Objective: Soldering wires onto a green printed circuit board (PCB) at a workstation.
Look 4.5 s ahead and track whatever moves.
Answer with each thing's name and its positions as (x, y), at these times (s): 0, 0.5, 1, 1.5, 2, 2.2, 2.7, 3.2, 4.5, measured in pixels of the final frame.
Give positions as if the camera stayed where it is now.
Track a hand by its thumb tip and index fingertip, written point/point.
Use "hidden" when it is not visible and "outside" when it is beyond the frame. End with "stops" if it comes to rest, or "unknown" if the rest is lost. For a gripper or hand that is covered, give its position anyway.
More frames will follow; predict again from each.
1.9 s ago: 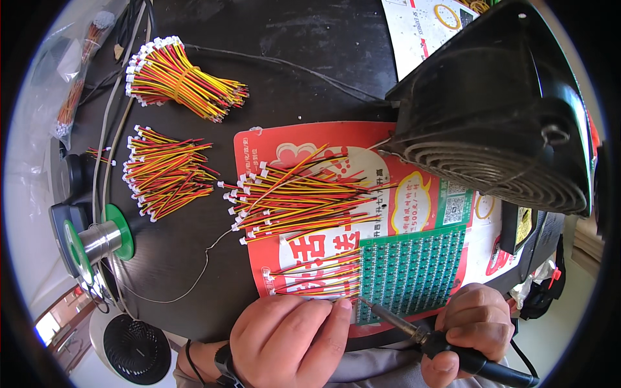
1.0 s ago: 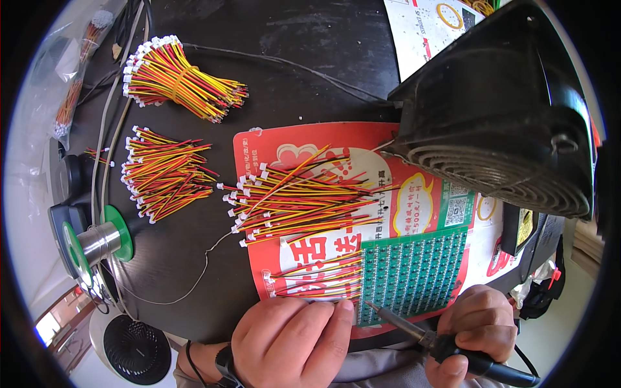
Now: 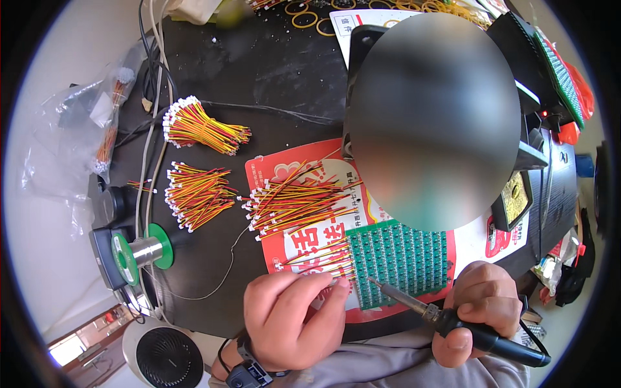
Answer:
red-yellow-black wire with white connector: (332, 278) (329, 270) (330, 267) (321, 269) (323, 280) stops
red-yellow-black wire with white connector: hidden hidden hidden hidden hidden hidden (298, 226) (290, 270) (316, 322)
left hand: (327, 293)/(342, 285) (330, 287)/(343, 277) (327, 283)/(343, 269) (324, 279)/(336, 262) (270, 267)/(273, 252) (269, 252)/(272, 238) (277, 251)/(281, 241) (272, 259)/(273, 248) (312, 313)/(317, 314)

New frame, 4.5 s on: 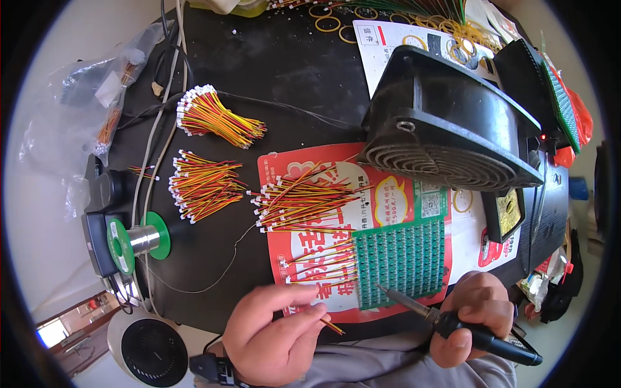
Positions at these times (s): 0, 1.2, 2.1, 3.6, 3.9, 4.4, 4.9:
black-handled soldering iron: (449, 325) (428, 323) (428, 318) (427, 320) (425, 321) (421, 320) (434, 322)
red-yellow-black wire with white connector: (318, 316) (345, 285) stops
left hand: (314, 308)/(321, 308) (345, 299)/(354, 288) (343, 302)/(349, 289) (351, 296)/(356, 291) (352, 294)/(356, 290) (346, 299)/(353, 288) (352, 299)/(360, 290)
right hand: (448, 339)/(467, 311) (419, 342)/(447, 313) (426, 335)/(448, 308) (428, 338)/(449, 311) (416, 340)/(441, 313) (419, 335)/(442, 312) (432, 336)/(454, 315)

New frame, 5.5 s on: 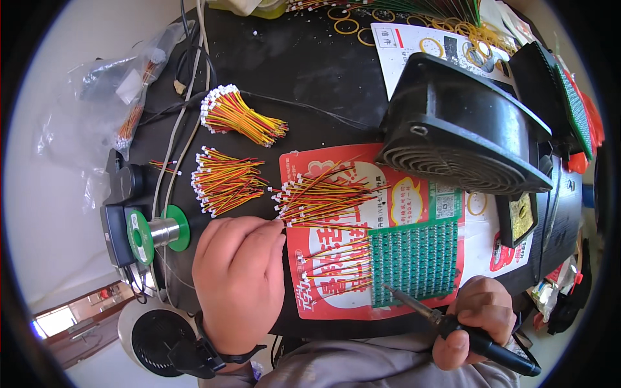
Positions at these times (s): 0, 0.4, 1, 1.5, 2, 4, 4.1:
red-yellow-black wire with white connector: (325, 224) (325, 224) (279, 251) (328, 322) (341, 323) (352, 295) (351, 295)
left hand: (273, 242)/(275, 226) (282, 237)/(284, 224) (269, 262)/(262, 259) (319, 314)/(331, 310) (331, 308)/(337, 314) (335, 310)/(357, 297) (334, 310)/(356, 297)
right hand: (449, 340)/(470, 314) (440, 338)/(461, 317) (441, 336)/(463, 313) (440, 344)/(463, 316) (437, 345)/(462, 316) (427, 352)/(454, 324) (426, 352)/(454, 323)

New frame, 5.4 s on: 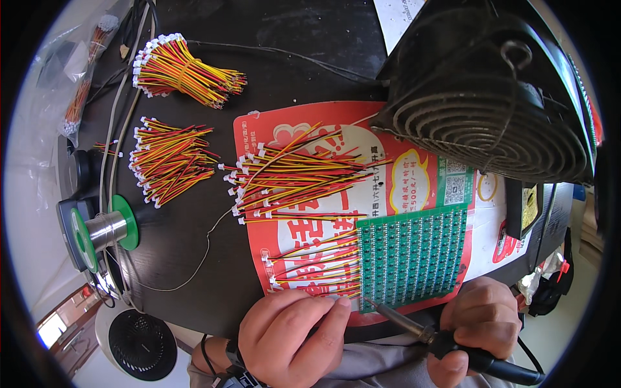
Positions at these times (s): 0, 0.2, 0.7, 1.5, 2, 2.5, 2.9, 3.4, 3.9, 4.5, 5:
black-handled soldering iron: (443, 344) (440, 342) (439, 344) (433, 340) (441, 346) (454, 348) (455, 347) (463, 351) (459, 349) (460, 351) (468, 344)
red-yellow-black wire with white connector: (333, 296) (329, 296) (331, 301) (327, 299) (327, 299) (342, 280) (328, 289) stops
red-yellow-black wire with white connector: hidden hidden hidden hidden hidden hidden hidden (294, 211) (301, 207) (298, 207) (285, 360)
left hand: (323, 309)/(347, 301) (320, 309)/(343, 301) (328, 312)/(349, 307) (320, 310)/(342, 300) (320, 308)/(342, 301) (344, 305)/(353, 291) (233, 241)/(245, 224) (226, 246)/(233, 217) (237, 231)/(246, 204) (231, 220)/(245, 204) (272, 319)/(302, 320)
right hand: (434, 367)/(461, 332) (428, 369)/(456, 329) (431, 368)/(457, 329) (422, 365)/(451, 330) (443, 362)/(465, 334) (456, 368)/(474, 331) (462, 361)/(477, 329) (462, 364)/(480, 333) (459, 365)/(478, 332) (460, 366)/(478, 333) (467, 363)/(485, 325)

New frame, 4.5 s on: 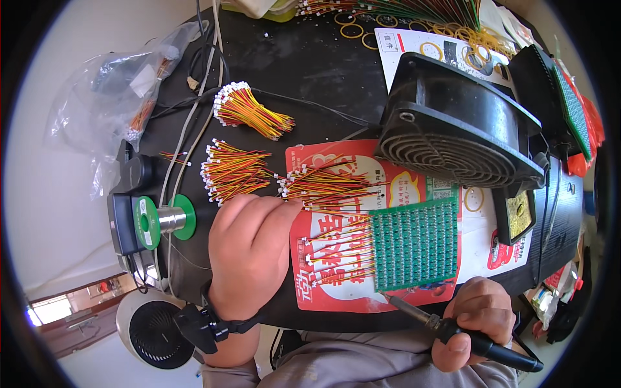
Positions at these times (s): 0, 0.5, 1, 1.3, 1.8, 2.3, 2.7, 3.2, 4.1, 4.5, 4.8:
black-handled soldering iron: (449, 331) (456, 325) (455, 321) (455, 321) (447, 319) (438, 319) (441, 319) (442, 319) (433, 316) stops
red-yellow-black wire with white connector: (328, 211) (305, 322) (346, 336) (336, 298) (355, 285) stops
left hand: (279, 218)/(291, 205) (301, 289)/(323, 284) (351, 317)/(352, 310) (354, 311)/(349, 307) (354, 297)/(363, 290) (348, 296)/(363, 285) (350, 296)/(368, 283) (351, 295)/(367, 283) (350, 298)/(369, 284) (355, 295)/(369, 284) (366, 290)/(368, 287)
right hand: (447, 341)/(466, 318) (455, 340)/(473, 312) (462, 346)/(479, 308) (461, 342)/(477, 306) (450, 334)/(469, 306) (437, 331)/(458, 308) (434, 330)/(456, 308) (440, 334)/(460, 314) (426, 332)/(454, 308) (437, 326)/(461, 304) (425, 335)/(453, 311)

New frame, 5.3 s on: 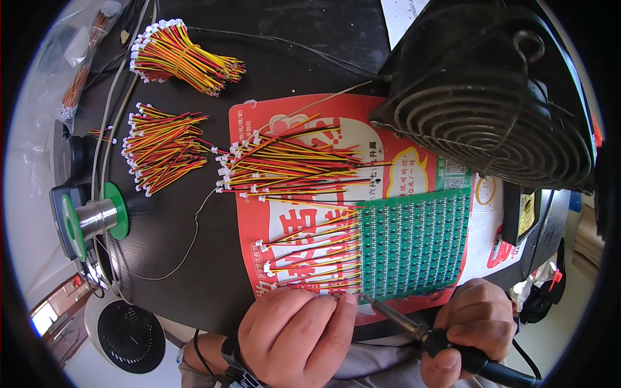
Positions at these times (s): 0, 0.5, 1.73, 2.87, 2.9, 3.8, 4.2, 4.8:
black-handled soldering iron: (437, 342) (442, 346) (454, 348) (449, 345) (448, 345) (446, 349) (442, 348) (441, 347)
red-yellow-black wire with white connector: (339, 295) (337, 294) (325, 295) stops
red-yellow-black wire with white connector: hidden hidden (309, 343) (344, 303) (344, 302) (348, 301) (338, 299) (341, 303)
left hand: (338, 306)/(354, 299) (345, 304)/(352, 304) (277, 305)/(284, 306) (335, 313)/(352, 307) (334, 312)/(350, 306) (334, 314)/(352, 304) (327, 315)/(346, 303) (335, 314)/(353, 307)
right hand: (437, 366)/(464, 333) (436, 370)/(460, 335) (451, 363)/(473, 331) (449, 367)/(469, 331) (449, 366)/(469, 331) (438, 369)/(463, 335) (436, 369)/(459, 337) (429, 370)/(455, 337)

